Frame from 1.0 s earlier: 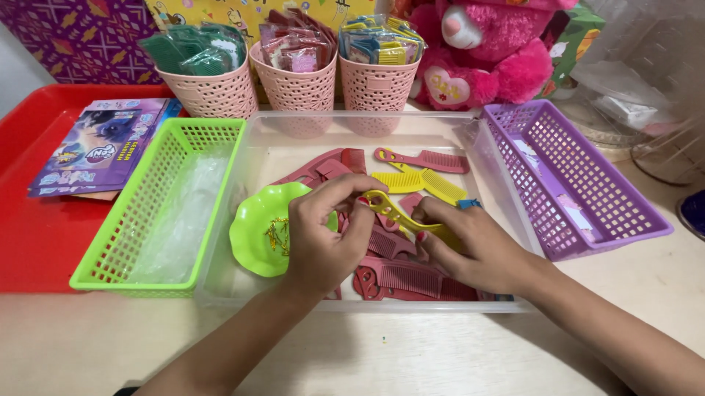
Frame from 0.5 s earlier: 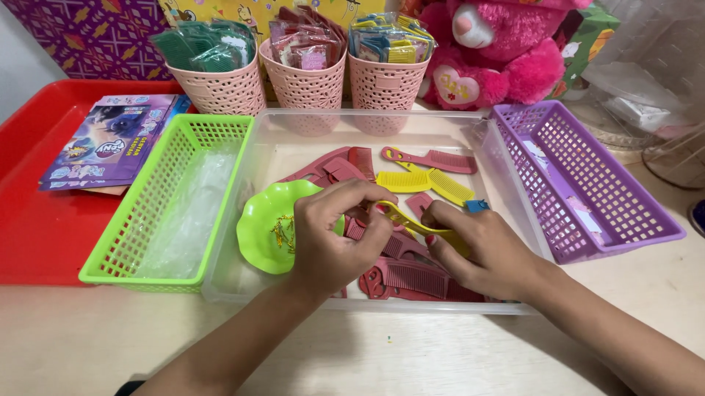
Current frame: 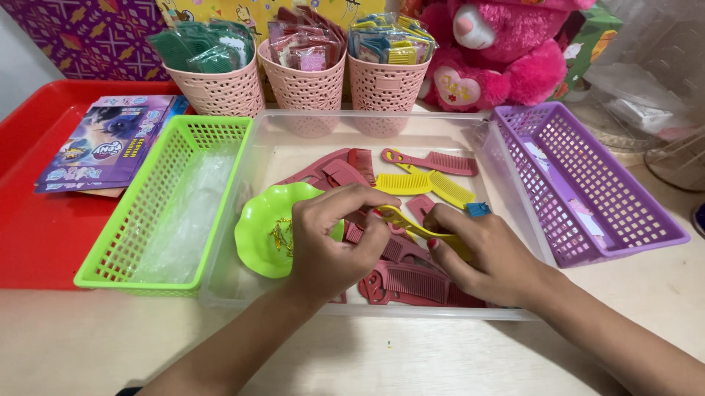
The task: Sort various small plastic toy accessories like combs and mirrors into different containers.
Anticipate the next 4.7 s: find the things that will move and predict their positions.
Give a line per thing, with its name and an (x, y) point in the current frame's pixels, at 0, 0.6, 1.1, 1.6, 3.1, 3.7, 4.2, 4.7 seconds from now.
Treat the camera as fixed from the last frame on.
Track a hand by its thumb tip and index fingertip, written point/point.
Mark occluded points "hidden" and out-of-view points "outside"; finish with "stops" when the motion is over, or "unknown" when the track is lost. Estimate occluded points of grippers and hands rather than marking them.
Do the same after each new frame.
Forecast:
yellow comb with holed handle: (427, 233) (423, 234) (423, 235) (400, 225) (508, 134) (563, 161) (568, 163) (566, 165)
clear plastic sleeve: hidden hidden hidden hidden (445, 194) (443, 190) (427, 192) (434, 191)
left hand: (372, 211)/(397, 211) (370, 214)/(397, 213) (371, 217)/(398, 216) (210, 202)/(202, 175) (373, 233)/(382, 220) (444, 194)/(447, 194) (439, 189)/(430, 190) (442, 190)/(435, 191)
right hand: (434, 241)/(431, 239) (434, 244)/(429, 239) (432, 245)/(429, 240) (403, 242)/(382, 218) (476, 135)/(478, 126) (570, 144)/(514, 144) (569, 152)/(547, 142) (568, 151)/(542, 147)

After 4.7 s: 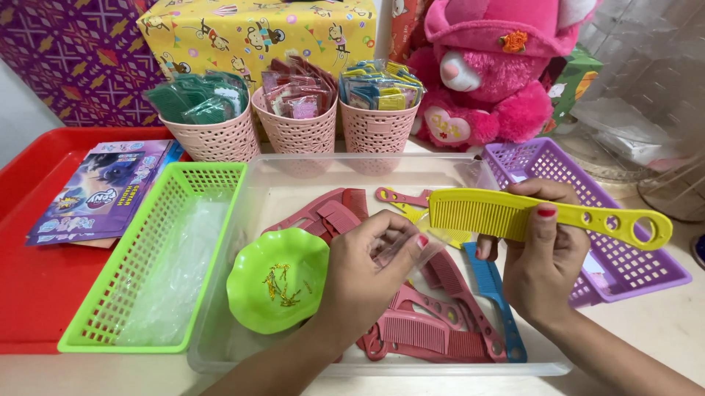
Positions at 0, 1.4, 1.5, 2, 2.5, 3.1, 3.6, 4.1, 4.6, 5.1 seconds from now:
yellow comb with holed handle: (545, 218) (542, 224) (536, 221) (569, 226) (563, 231) (556, 232) (556, 231) (554, 230) (539, 221) (532, 218)
clear plastic sleeve: (416, 242) (401, 263) (400, 264) (410, 254) (417, 248) (416, 250) (414, 254) (413, 253) (411, 251) (409, 258)
left hand: (424, 242)/(417, 241) (425, 259)/(433, 254) (422, 261)/(429, 259) (409, 249)/(424, 236) (417, 242)/(420, 231) (422, 246)/(424, 234) (417, 245)/(422, 236) (417, 248)/(422, 238) (410, 245)/(421, 237) (425, 252)/(428, 240)
right hand: (545, 206)/(521, 197) (552, 211)/(506, 215) (544, 209)/(499, 215) (587, 218)/(548, 203) (572, 227)/(544, 209) (562, 226)/(527, 212) (559, 223)/(516, 214) (555, 221)/(512, 214) (533, 209)/(490, 213) (522, 207)/(485, 212)

